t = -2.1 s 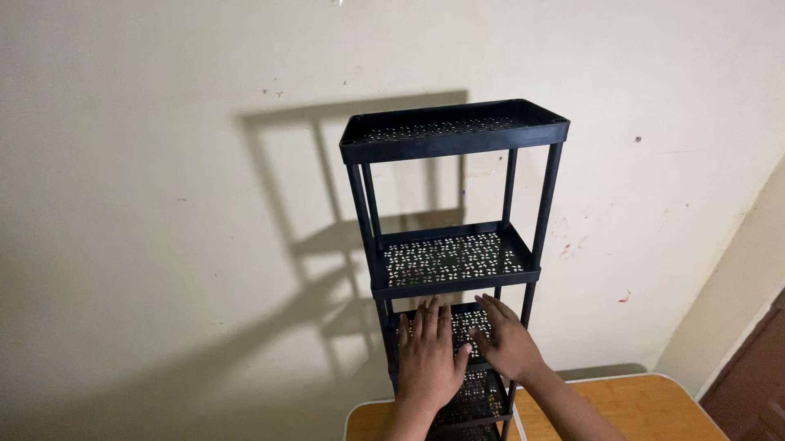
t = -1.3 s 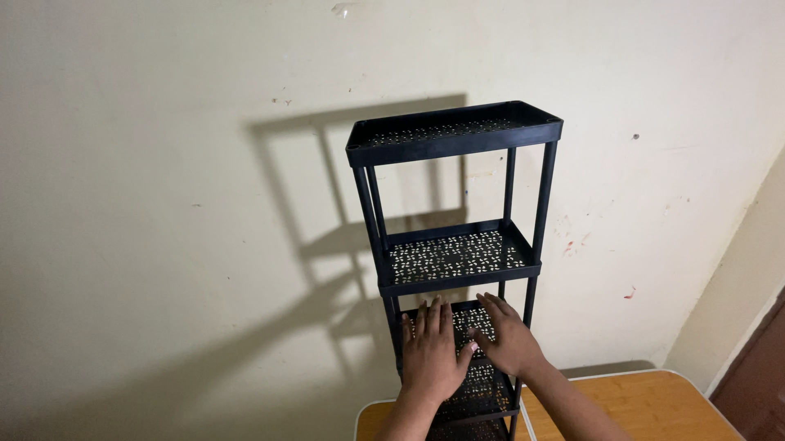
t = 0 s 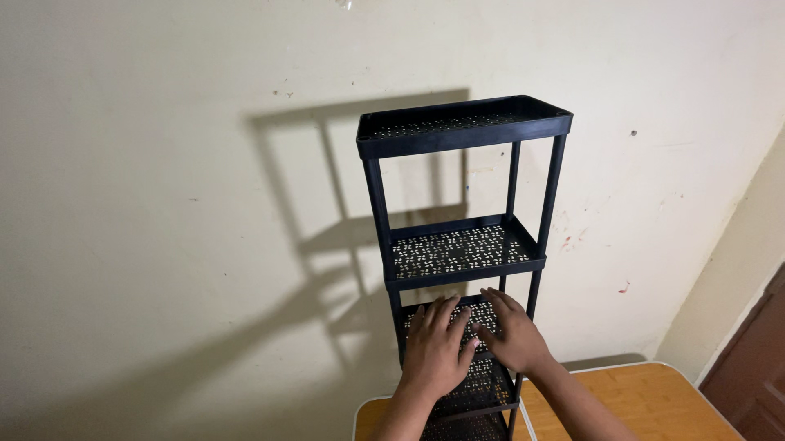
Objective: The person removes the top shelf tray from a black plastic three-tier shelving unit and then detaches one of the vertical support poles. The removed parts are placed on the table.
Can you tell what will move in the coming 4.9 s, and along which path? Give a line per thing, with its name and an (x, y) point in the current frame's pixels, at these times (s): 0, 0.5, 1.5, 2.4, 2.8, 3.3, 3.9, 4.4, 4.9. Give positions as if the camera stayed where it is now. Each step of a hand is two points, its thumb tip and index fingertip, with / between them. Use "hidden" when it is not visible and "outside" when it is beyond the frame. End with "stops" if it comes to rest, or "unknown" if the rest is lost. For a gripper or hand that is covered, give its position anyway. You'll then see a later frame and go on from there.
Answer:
left hand: (475, 338)/(463, 308) (452, 313)/(447, 299) (398, 276)/(389, 250) (400, 285)/(384, 256) (398, 284)/(385, 255) (394, 283)/(383, 252) (394, 281)/(389, 259) (387, 262)/(387, 259) (386, 263)/(389, 268)
right hand: (475, 327)/(486, 289) (498, 305)/(501, 285) (548, 235)/(539, 238) (550, 241)/(543, 253) (549, 242)/(541, 251) (549, 252)/(541, 262) (547, 263)/(539, 273) (559, 241)/(542, 238) (584, 184)/(552, 192)

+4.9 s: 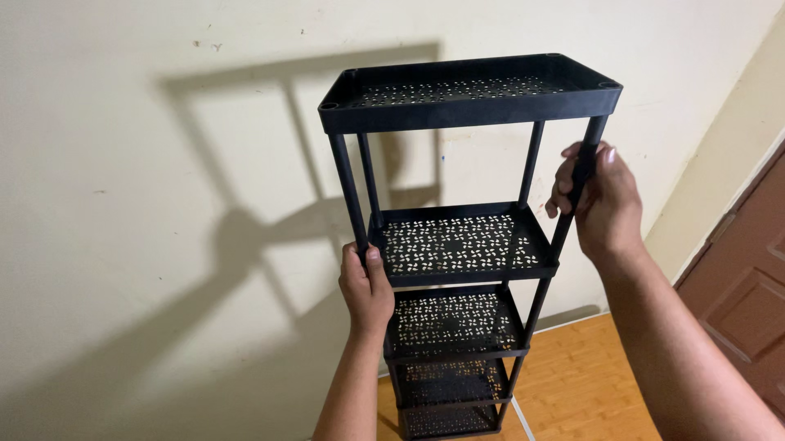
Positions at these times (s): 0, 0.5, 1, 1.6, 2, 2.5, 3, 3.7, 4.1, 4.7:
left hand: (372, 248)/(375, 252) (371, 249)/(373, 251) (357, 157)/(358, 163) (343, 151)/(359, 165) (343, 147)/(361, 162) (329, 141)/(343, 181) (329, 150)/(340, 165) (498, 142)/(493, 90) (512, 137)/(484, 99) (529, 136)/(481, 114)
right hand: (613, 146)/(569, 157) (619, 108)/(578, 129) (616, 110)/(582, 139) (601, 114)/(582, 138) (600, 113)/(580, 138) (601, 105)/(595, 73) (555, 121)/(575, 90) (567, 124)/(599, 68) (575, 122)/(604, 71) (588, 121)/(605, 73)

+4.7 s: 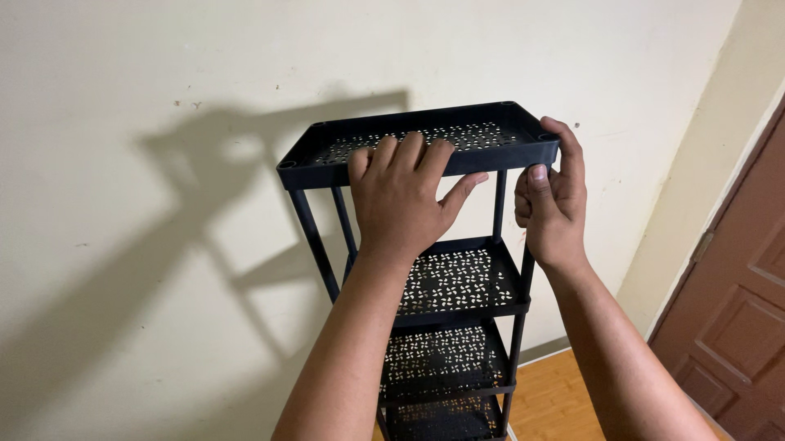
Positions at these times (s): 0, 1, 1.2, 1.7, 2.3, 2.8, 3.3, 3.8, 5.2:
left hand: (486, 176)/(443, 157) (484, 179)/(442, 157) (483, 177)/(441, 155) (485, 178)/(441, 154) (484, 176)/(440, 151) (485, 175)/(440, 147) (508, 176)/(488, 134) (517, 168)/(480, 144) (511, 175)/(481, 146)

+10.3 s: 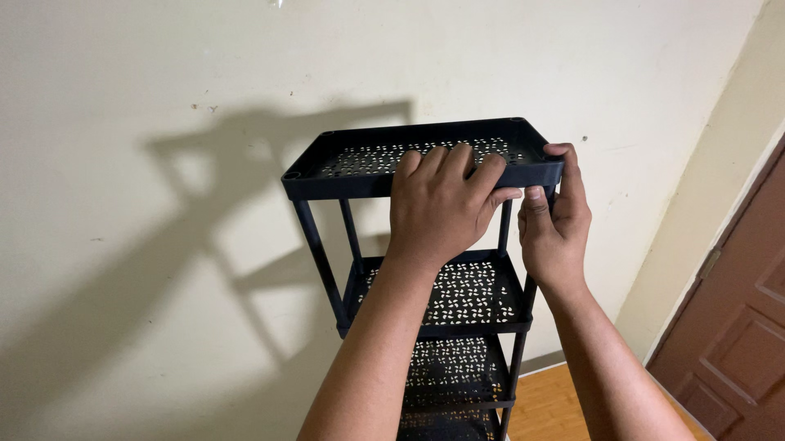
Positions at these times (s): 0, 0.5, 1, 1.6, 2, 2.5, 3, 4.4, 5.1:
black plastic shelving unit: (435, 299) (436, 299) (436, 297) (436, 297) (438, 300) (438, 297) (435, 299) (414, 300) (460, 285)
left hand: (518, 190)/(488, 162) (520, 188)/(488, 164) (522, 186)/(487, 165) (522, 185)/(487, 163) (524, 186)/(487, 165) (522, 183)/(487, 158) (343, 166)/(327, 149) (444, 220)/(436, 176) (466, 205)/(453, 177)
right hand: (530, 180)/(547, 145) (532, 181)/(549, 145) (532, 183)/(551, 143) (529, 181)/(557, 135) (529, 178)/(550, 138) (528, 180)/(554, 134) (531, 178)/(556, 132) (523, 129)/(527, 106) (524, 187)/(522, 150)

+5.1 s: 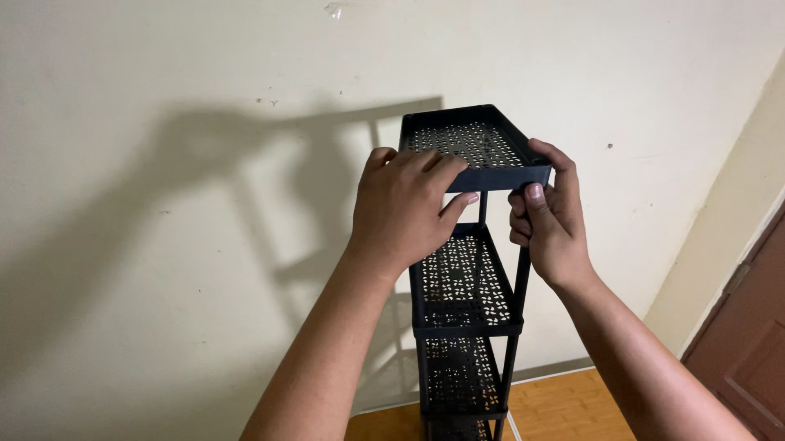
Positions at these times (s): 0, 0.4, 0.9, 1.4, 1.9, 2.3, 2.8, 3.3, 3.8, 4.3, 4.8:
left hand: (470, 200)/(458, 171) (489, 200)/(463, 178) (494, 198)/(463, 178) (492, 197)/(460, 176) (492, 199)/(459, 178) (492, 202)/(459, 178) (492, 202)/(460, 178) (495, 202)/(461, 178) (495, 203)/(463, 179) (491, 196)/(456, 177) (492, 196)/(458, 175)
right hand: (530, 184)/(531, 146) (535, 187)/(543, 143) (530, 183)/(553, 133) (526, 183)/(553, 138) (525, 185)/(548, 147) (525, 185)/(545, 152) (527, 184)/(548, 151) (528, 183)/(547, 150) (527, 183)/(548, 151) (527, 178)/(548, 141) (527, 180)/(548, 142)

